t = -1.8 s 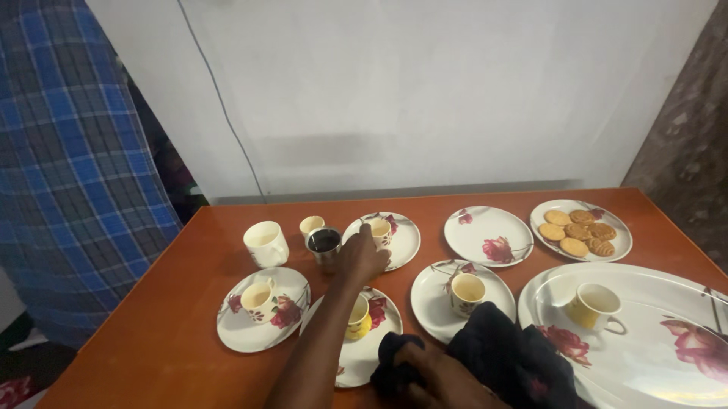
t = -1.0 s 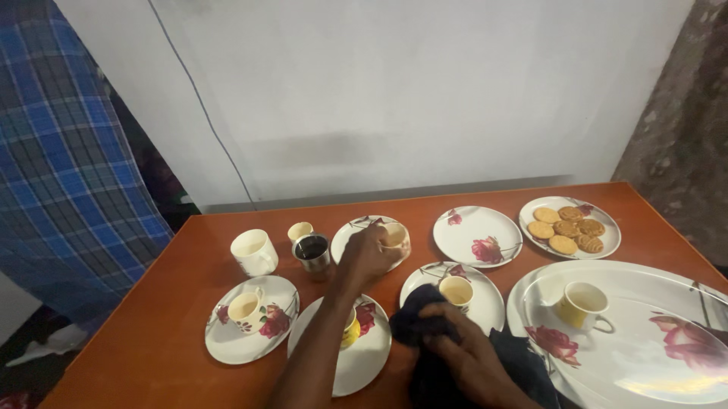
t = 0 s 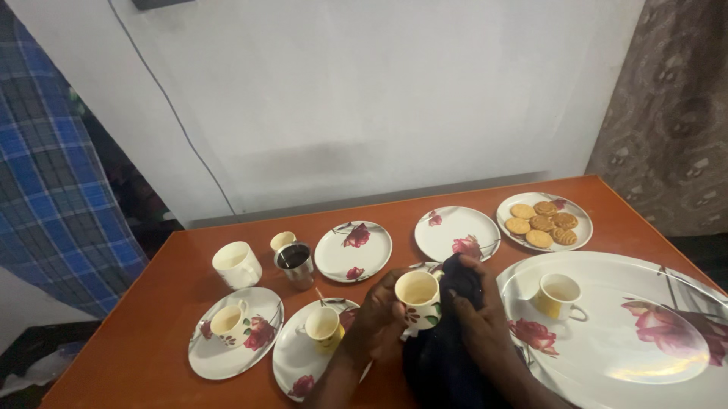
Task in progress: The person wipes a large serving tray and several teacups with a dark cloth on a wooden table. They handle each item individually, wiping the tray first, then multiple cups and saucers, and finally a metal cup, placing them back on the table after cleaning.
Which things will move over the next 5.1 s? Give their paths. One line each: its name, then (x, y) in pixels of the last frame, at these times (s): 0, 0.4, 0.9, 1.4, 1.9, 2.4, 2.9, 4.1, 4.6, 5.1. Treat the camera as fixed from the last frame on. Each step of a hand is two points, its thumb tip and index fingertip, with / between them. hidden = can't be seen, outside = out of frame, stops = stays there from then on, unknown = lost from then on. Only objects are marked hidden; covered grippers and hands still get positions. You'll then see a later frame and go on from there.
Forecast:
cream teacup with green leaves and red flower: (417, 299) (416, 287) (418, 284) (422, 294) (407, 296) (405, 308) (410, 311) (418, 294) (426, 292) (432, 286)
dark navy cloth: (444, 347) (443, 348) (442, 342) (441, 343) (437, 354) (434, 355) (438, 378) (433, 380) (444, 371) (439, 375)
left hand: (400, 302)/(420, 271) (383, 270)/(422, 265) (391, 278)/(415, 268) (394, 279)/(428, 269) (371, 274)/(410, 273) (396, 287)/(415, 286) (383, 276)/(407, 282) (406, 280)/(419, 273) (409, 296)/(415, 260) (419, 300)/(419, 260)
right hand: (452, 297)/(459, 263) (442, 300)/(446, 281) (451, 306)/(445, 289) (443, 310)/(453, 282) (434, 319)/(442, 288) (434, 329)/(439, 291) (433, 347)/(413, 317) (420, 331)/(414, 302) (435, 328)/(418, 297) (434, 317)/(428, 296)

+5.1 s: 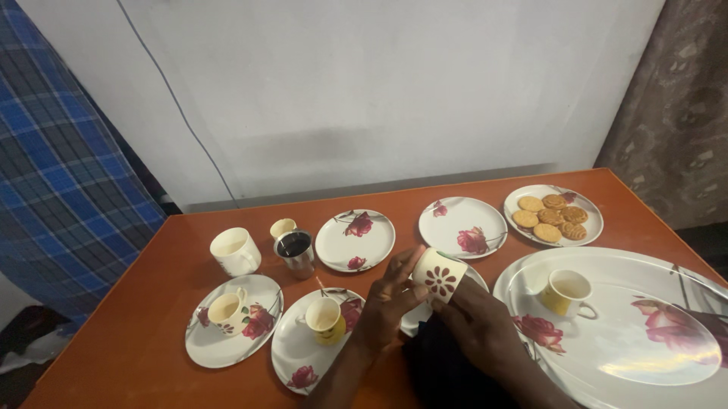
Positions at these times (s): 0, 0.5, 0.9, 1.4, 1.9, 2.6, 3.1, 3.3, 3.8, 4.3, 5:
cream teacup with green leaves and red flower: (438, 276) (434, 276) (441, 273) (428, 277) (429, 280) (430, 281) (433, 284) (425, 290) (413, 288) (387, 264) (383, 271)
dark navy cloth: (444, 368) (442, 369) (442, 362) (439, 365) (440, 366) (442, 372) (445, 370) (444, 373) (461, 351) (476, 360) (471, 360)
left hand: (424, 291)/(425, 249) (414, 274)/(421, 262) (425, 288)/(425, 258) (409, 272)/(413, 263) (418, 281)/(415, 264) (420, 285)/(423, 254) (428, 301)/(431, 257) (422, 323)/(429, 269) (418, 321)/(422, 257) (397, 290)/(382, 234) (398, 280)/(370, 250)
right hand: (439, 308)/(433, 287) (434, 308)/(428, 286) (438, 304)/(427, 285) (438, 317)/(425, 299) (428, 312)/(424, 280) (427, 316)/(425, 282) (437, 312)/(429, 288) (434, 320)/(432, 296) (457, 317)/(458, 290) (424, 393)/(420, 373) (389, 372)/(371, 336)

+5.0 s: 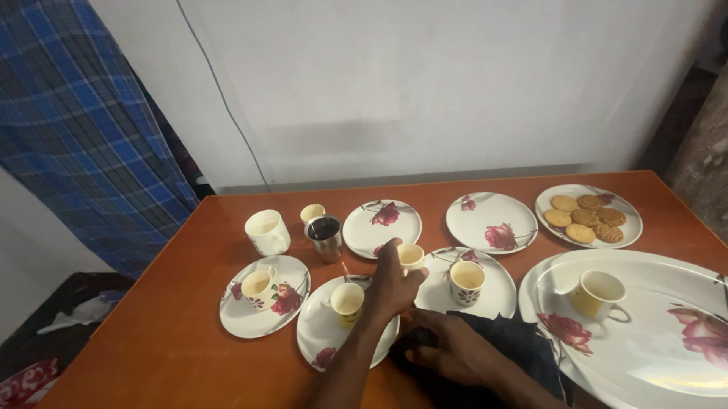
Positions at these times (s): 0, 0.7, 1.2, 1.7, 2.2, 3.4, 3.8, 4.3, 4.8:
cream teacup with green leaves and red flower: (409, 260) (399, 262) (429, 239) (461, 223) (479, 218) stops
dark navy cloth: (495, 352) (499, 352) (501, 350) (505, 347) (513, 343) (510, 353) (503, 360) stops
left hand: (424, 270)/(398, 239) (411, 272)/(387, 243) (440, 250)/(417, 219) (469, 237)/(455, 203) (485, 231)/(476, 199) (423, 241)/(421, 227) (385, 245)/(383, 240) (406, 222)/(385, 217) (383, 234)/(343, 232)
right hand: (412, 356)/(396, 321) (415, 359)/(407, 341) (419, 354)/(421, 343) (423, 353)/(425, 341) (429, 353)/(414, 329) (429, 357)/(430, 343) (427, 359)/(430, 345) (429, 355)/(429, 341) (427, 357)/(428, 335)

